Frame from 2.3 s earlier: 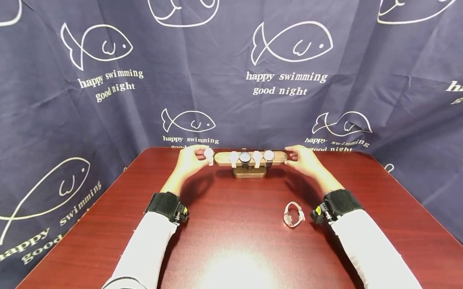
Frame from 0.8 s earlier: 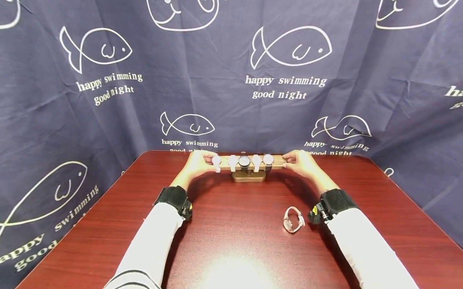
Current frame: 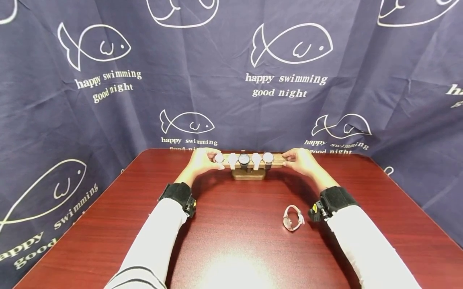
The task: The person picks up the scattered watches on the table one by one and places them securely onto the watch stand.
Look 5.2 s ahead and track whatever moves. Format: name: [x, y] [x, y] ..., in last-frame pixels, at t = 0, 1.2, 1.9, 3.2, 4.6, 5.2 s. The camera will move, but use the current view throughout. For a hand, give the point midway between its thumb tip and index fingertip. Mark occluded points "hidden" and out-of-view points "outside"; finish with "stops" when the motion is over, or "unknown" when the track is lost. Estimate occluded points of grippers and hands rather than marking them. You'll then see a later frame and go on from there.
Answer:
pale pink-white watch with rose gold case: [293, 218] [293, 218] [293, 218] [293, 218] [260, 183] [256, 174]
left hand: [219, 162] [222, 165] [222, 164] [214, 162] [250, 185] [245, 175]
right hand: [282, 160] [282, 160] [282, 162] [290, 201] [267, 179] [265, 175]

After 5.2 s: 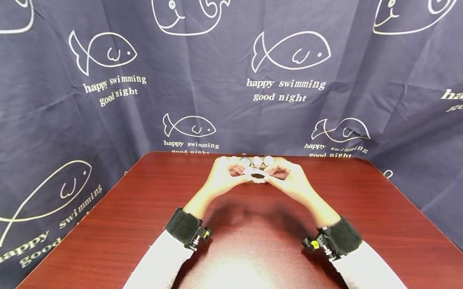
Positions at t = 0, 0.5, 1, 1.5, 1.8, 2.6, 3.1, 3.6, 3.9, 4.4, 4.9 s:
pale pink-white watch with rose gold case: [257, 176] [254, 175] [257, 168] [256, 170] [257, 170] [259, 175] [270, 167] [285, 163] [289, 165] [291, 164] [286, 163]
left hand: [245, 175] [250, 176] [255, 172] [254, 172] [255, 173] [256, 178] [238, 163] [214, 159] [210, 161] stops
right hand: [265, 176] [258, 183] [260, 178] [260, 179] [262, 173] [258, 177] [270, 168] [283, 164] [289, 164] [290, 163] [285, 162]

